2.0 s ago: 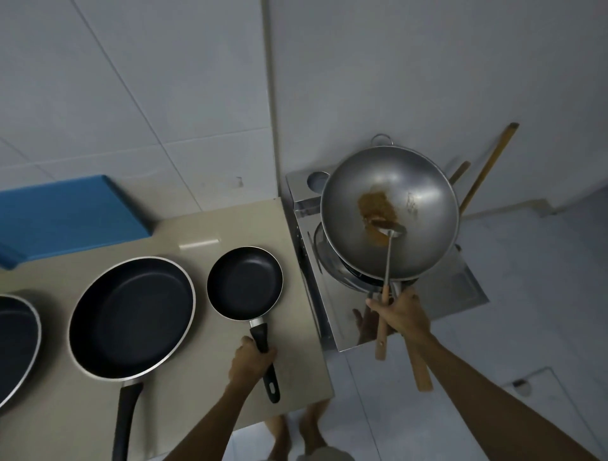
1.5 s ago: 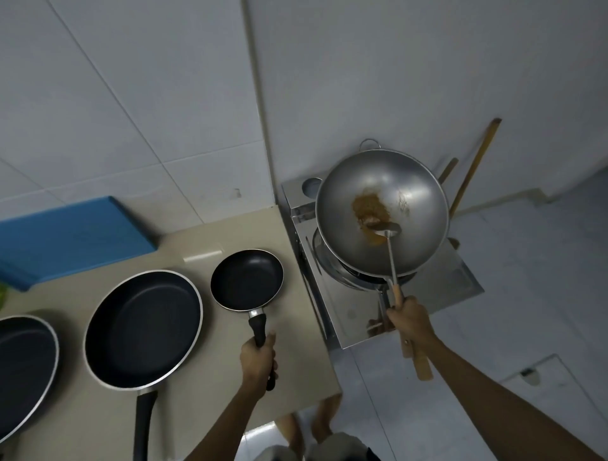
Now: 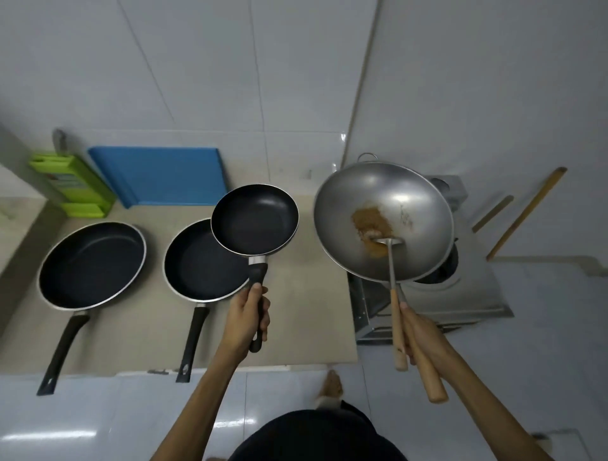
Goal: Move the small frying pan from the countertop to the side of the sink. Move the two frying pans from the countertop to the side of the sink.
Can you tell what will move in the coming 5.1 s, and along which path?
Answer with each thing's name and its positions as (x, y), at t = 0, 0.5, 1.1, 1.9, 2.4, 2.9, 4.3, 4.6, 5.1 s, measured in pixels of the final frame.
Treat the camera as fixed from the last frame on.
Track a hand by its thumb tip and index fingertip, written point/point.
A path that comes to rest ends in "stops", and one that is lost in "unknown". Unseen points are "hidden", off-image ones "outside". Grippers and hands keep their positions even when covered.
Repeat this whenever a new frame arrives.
small black frying pan: (255, 221) outside outside outside outside outside outside outside outside
steel wok with spatula: (384, 222) (226, 236) outside outside outside outside outside outside outside
left hand: (258, 285)/(268, 298) outside outside outside outside outside outside outside outside
right hand: (400, 299)/(400, 333) (247, 328)/(254, 367) outside outside outside outside outside outside outside

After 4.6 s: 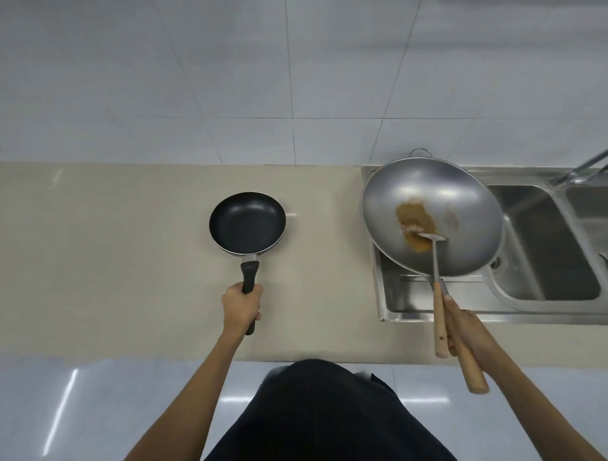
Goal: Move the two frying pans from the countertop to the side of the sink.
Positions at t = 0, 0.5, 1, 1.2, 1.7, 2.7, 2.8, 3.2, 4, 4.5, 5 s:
left hand: (256, 291)/(254, 301) (258, 282)/(256, 291) (265, 286)/(264, 288) (265, 287)/(261, 288) (266, 290)/(255, 288) (410, 288)/(392, 258) (455, 300)/(434, 266) outside/(580, 308) outside outside outside
right hand: (445, 294)/(442, 329) (437, 295)/(434, 329) (442, 303)/(435, 333) (438, 305)/(431, 333) (435, 308)/(428, 331) (541, 335)/(542, 326) (573, 347)/(573, 337) outside outside outside outside

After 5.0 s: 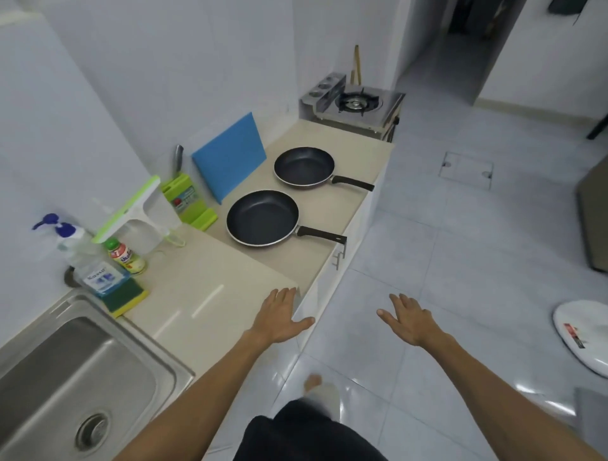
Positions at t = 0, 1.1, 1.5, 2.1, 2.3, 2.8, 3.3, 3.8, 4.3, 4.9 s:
large black frying pan: (262, 218) (262, 218) (263, 219) (261, 225) (260, 226) (260, 221) (261, 209) (235, 245) (130, 380) outside
large black frying pan: (304, 166) (304, 166) (305, 166) (304, 172) (304, 171) (304, 169) (305, 165) (284, 182) (215, 231) (27, 390)
left hand: (313, 316)/(292, 288) (333, 215)/(313, 218) (333, 221)/(317, 227) (324, 228)/(326, 232) (319, 227)/(328, 232) (316, 218)/(327, 222) (318, 204)/(328, 210) (314, 241)/(328, 246) (268, 369)/(286, 363) outside
right hand: (380, 310)/(393, 295) (356, 192)/(356, 192) (357, 181)/(355, 176) (347, 181)/(354, 188) (346, 180)/(352, 188) (344, 176)/(352, 184) (348, 165)/(358, 173) (344, 178)/(357, 186) (305, 232)/(321, 241) (142, 382)/(171, 382)

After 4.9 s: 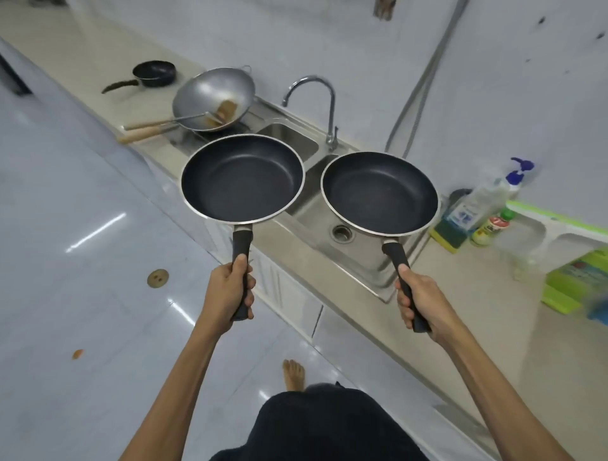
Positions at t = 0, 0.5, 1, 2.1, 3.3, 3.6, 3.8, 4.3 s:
large black frying pan: (242, 179) (108, 126) outside outside (42, 10) (52, 17) (58, 20) (63, 21)
large black frying pan: (380, 194) (247, 128) (147, 81) (79, 29) (90, 23) (95, 26) (97, 29) (100, 33)
left hand: (243, 254)/(252, 273) (125, 189)/(140, 205) (4, 137)/(22, 151) outside (25, 37)/(26, 48) (34, 44)/(34, 55) (39, 46)/(39, 58) (47, 48)/(45, 57)
right hand: (400, 266)/(397, 288) (266, 178)/(269, 196) (152, 125)/(156, 143) (73, 61)/(72, 73) (73, 56)/(72, 61) (77, 60)/(76, 65) (80, 62)/(79, 68) (83, 64)/(82, 70)

